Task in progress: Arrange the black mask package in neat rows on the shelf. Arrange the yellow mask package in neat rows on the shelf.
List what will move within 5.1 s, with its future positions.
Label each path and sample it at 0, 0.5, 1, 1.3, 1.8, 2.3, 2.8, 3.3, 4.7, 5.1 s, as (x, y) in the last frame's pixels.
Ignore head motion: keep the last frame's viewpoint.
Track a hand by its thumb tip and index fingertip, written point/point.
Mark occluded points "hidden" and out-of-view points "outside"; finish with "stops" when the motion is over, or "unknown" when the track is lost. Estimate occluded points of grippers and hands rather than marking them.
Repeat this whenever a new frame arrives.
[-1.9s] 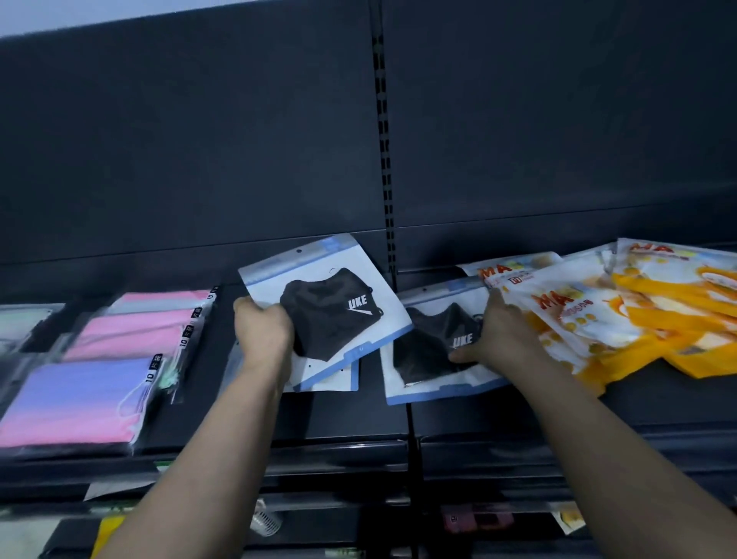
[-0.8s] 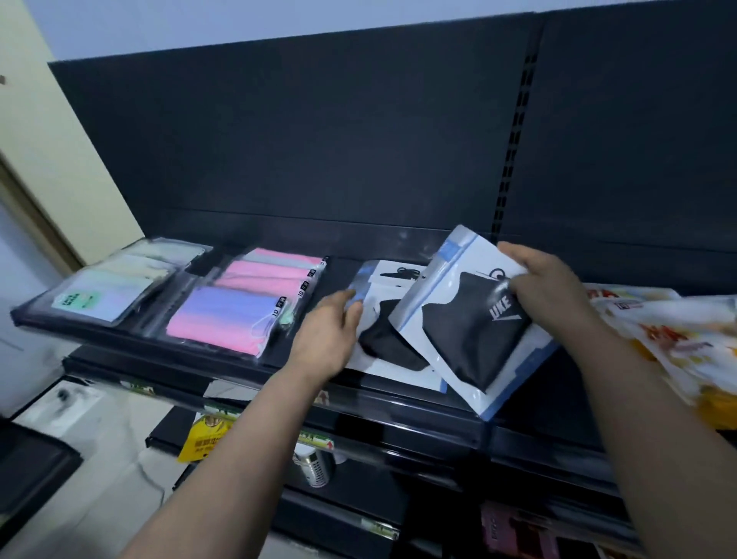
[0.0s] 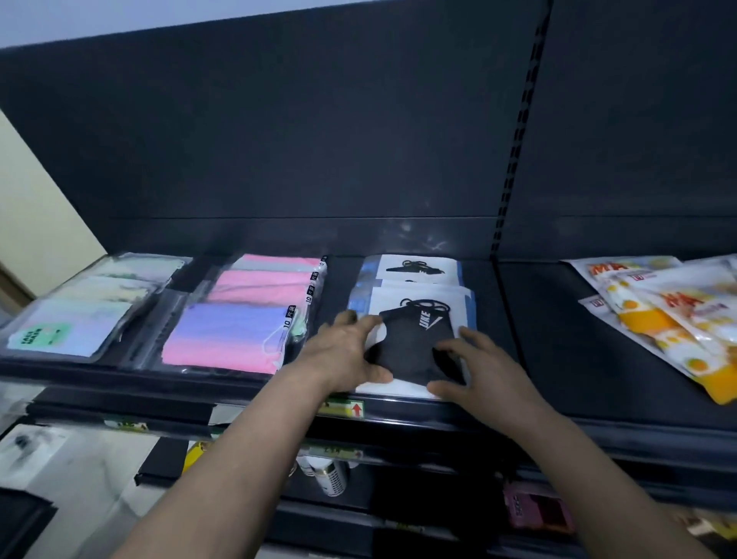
black mask package: (411, 343) (409, 339) (413, 347) (413, 347) (447, 349) (451, 352) (444, 351) (448, 351) (439, 347) (439, 347)
yellow mask package: (622, 280) (622, 280) (622, 280) (622, 280) (622, 280) (622, 280) (622, 280) (622, 280) (622, 280) (687, 301)
left hand: (390, 376)/(381, 317) (397, 369)/(382, 312) (393, 371)/(372, 316) (404, 341)/(368, 301) (431, 340)/(396, 292) (430, 335)/(404, 298) (435, 314)/(404, 290) (429, 301)/(402, 269) outside (724, 271)/(696, 260)
right hand: (427, 386)/(433, 342) (429, 373)/(432, 328) (431, 344)/(457, 298) (445, 352)/(457, 318) (470, 346)/(486, 299) (463, 297)/(485, 284) (453, 335)/(459, 297) (457, 340)/(463, 302) outside outside

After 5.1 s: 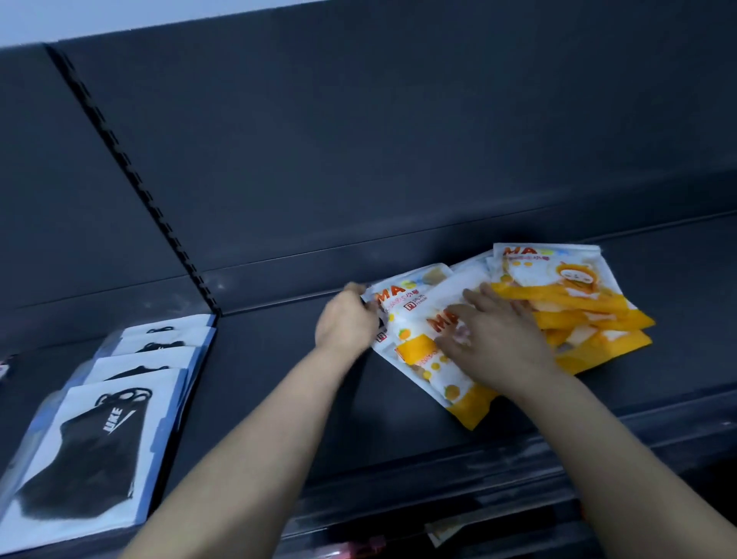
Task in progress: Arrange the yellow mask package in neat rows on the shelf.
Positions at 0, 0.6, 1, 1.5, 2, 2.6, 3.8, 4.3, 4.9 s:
yellow mask package: (409, 309) (360, 315) (308, 364) (319, 326) (309, 299) stops
yellow mask package: (466, 320) (466, 320) (466, 320) (466, 320) (468, 334) (317, 353) (327, 333) (319, 316) (305, 317)
yellow mask package: hidden (410, 351) (437, 365) (421, 351) (441, 392) (452, 349) (306, 410) (301, 388) (270, 396)
left hand: (368, 296)/(361, 286) (317, 309)/(283, 286) (311, 396)/(310, 337) (318, 356)/(321, 304) (448, 318)/(429, 320) (264, 342)/(253, 329) (299, 453)/(311, 365) (293, 439)/(308, 346) (416, 356)/(402, 293)
right hand: (438, 331)/(444, 298) (413, 353)/(408, 304) (338, 359)/(313, 339) (439, 359)/(452, 316) (453, 390)/(458, 335) (400, 405)/(435, 321) (318, 429)/(351, 339) (307, 416)/(350, 324) (441, 352)/(440, 304)

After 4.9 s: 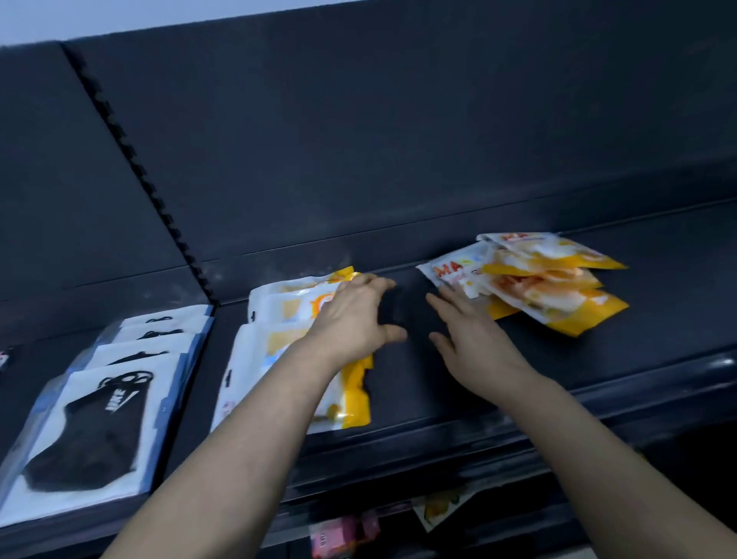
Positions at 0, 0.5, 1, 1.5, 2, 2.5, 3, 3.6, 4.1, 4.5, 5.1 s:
yellow mask package: (294, 308) (294, 308) (294, 308) (294, 308) (294, 308) (294, 308) (294, 308) (294, 308) (294, 308) (307, 304) (325, 298)
yellow mask package: (550, 250) (550, 250) (576, 251) (598, 265) (571, 241) (403, 300) (305, 375) (303, 388) (312, 384) (299, 389) (306, 390)
left hand: (407, 333)/(393, 277) (516, 242)/(495, 241) (565, 235)/(542, 246) (584, 244)/(547, 248) (556, 226)/(561, 228) (375, 303)/(369, 300) (280, 398)/(219, 375) (296, 396)/(230, 322) (304, 376)/(234, 313) (285, 309)/(288, 319) (312, 298)/(316, 293)
right hand: (430, 329)/(429, 286) (572, 287)/(562, 261) (583, 305)/(563, 284) (592, 313)/(567, 293) (632, 283)/(617, 262) (445, 283)/(438, 260) (326, 327)/(268, 305) (315, 348)/(360, 302) (313, 331)/(363, 281) (307, 373)/(329, 309) (312, 410)/(333, 317)

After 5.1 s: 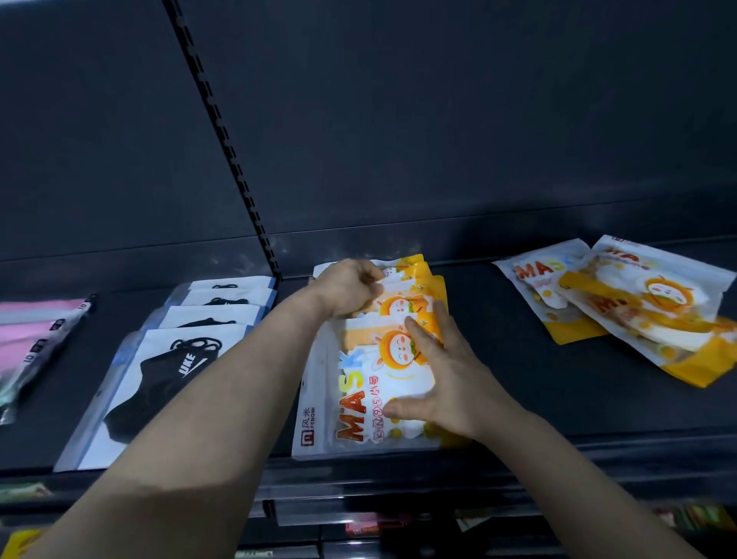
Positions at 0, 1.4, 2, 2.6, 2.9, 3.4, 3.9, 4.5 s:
yellow mask package: (391, 286) (361, 299) (359, 293) stops
yellow mask package: (550, 288) (550, 288) (573, 288) (608, 306) (580, 299) (602, 280) stops
yellow mask package: (651, 282) (651, 282) (671, 276) (727, 269) (711, 270) (721, 273) (630, 240) (540, 331)
yellow mask package: (662, 338) (662, 338) (662, 338) (662, 338) (662, 338) (662, 338) outside outside
left hand: (381, 285)/(385, 281) (424, 293)/(430, 285) (581, 296)/(560, 257) (591, 315)/(573, 274) (582, 310)/(564, 280) (672, 254)/(656, 275) (575, 237)/(595, 226) (548, 369)/(514, 283)
right hand: (382, 410)/(407, 312) (490, 356)/(475, 326) (649, 324)/(641, 281) (707, 314)/(666, 270) (699, 315)/(690, 261) (712, 302)/(695, 288) (712, 316)/(723, 255) (576, 363)/(590, 278)

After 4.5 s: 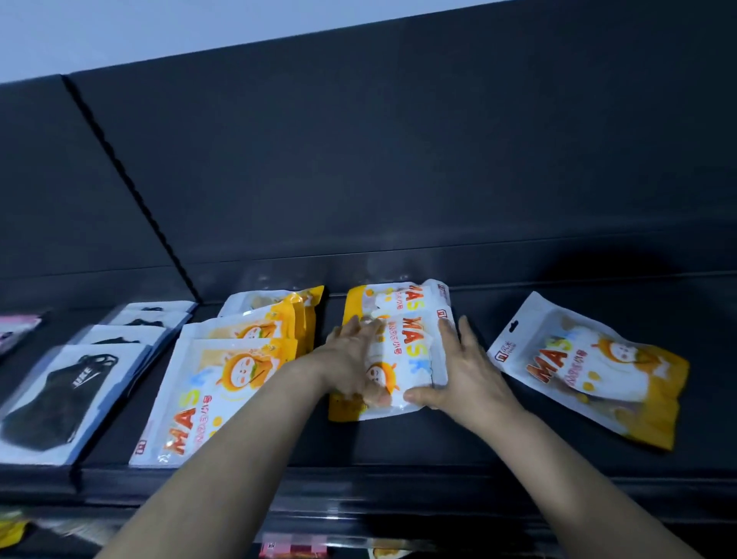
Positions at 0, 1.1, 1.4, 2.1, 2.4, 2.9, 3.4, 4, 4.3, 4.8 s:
yellow mask package: (397, 299) (408, 366) (422, 326) (411, 294) stops
yellow mask package: (391, 363) (519, 352) (551, 336) (425, 359) (412, 352) (409, 325) stops
yellow mask package: (590, 369) (590, 369) (590, 369) (590, 369) (590, 369) (689, 351) (683, 372) (458, 384) (416, 404) (394, 406)
left hand: (389, 400)/(383, 316) (387, 350)/(411, 331) (419, 331)/(406, 306) (400, 404)/(413, 322) (387, 397)/(405, 321) (565, 328)/(560, 310) (594, 313)/(571, 306) (394, 344)/(385, 337) (402, 430)/(398, 352) (380, 431)/(389, 346)
right hand: (406, 395)/(438, 315) (461, 383)/(497, 327) (532, 370)/(535, 316) (432, 385)/(411, 357) (423, 377)/(405, 348) (634, 390)/(631, 361) (671, 387)/(684, 371) (468, 380)/(477, 330) (434, 392)/(431, 339) (416, 401)/(420, 346)

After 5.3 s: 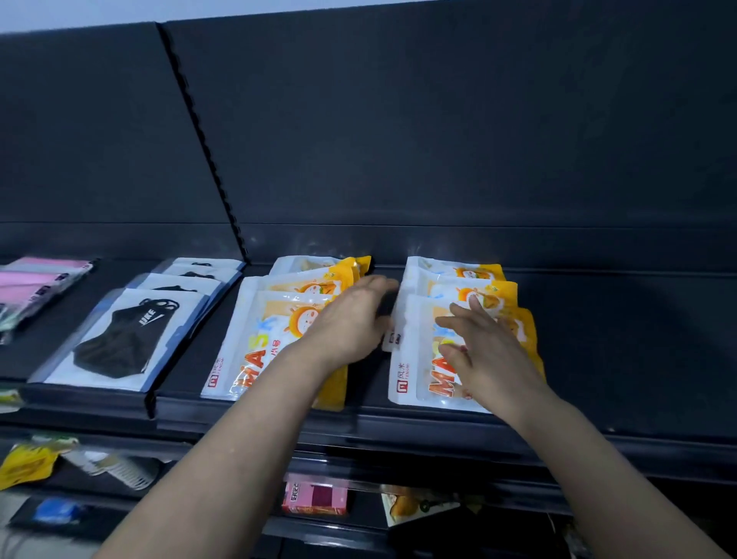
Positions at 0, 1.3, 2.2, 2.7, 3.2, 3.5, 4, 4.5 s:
yellow mask package: (305, 278) (305, 278) (305, 278) (305, 278) (334, 275) (335, 281) (297, 275) (297, 275)
yellow mask package: (276, 346) (304, 357) (304, 346) (301, 357) stops
left hand: (389, 313)/(396, 274) (292, 262)/(276, 265) (281, 252)/(270, 242) (281, 320)/(317, 291) (308, 276)/(333, 269) (311, 269)/(332, 265) (259, 347)/(291, 285) (270, 331)/(292, 275)
right hand: (440, 338)/(432, 311) (322, 373)/(324, 298) (314, 350)/(319, 279) (312, 362)/(310, 292) (282, 381)/(320, 306) (285, 391)/(319, 309) (270, 378)/(335, 293) (299, 317)/(331, 284)

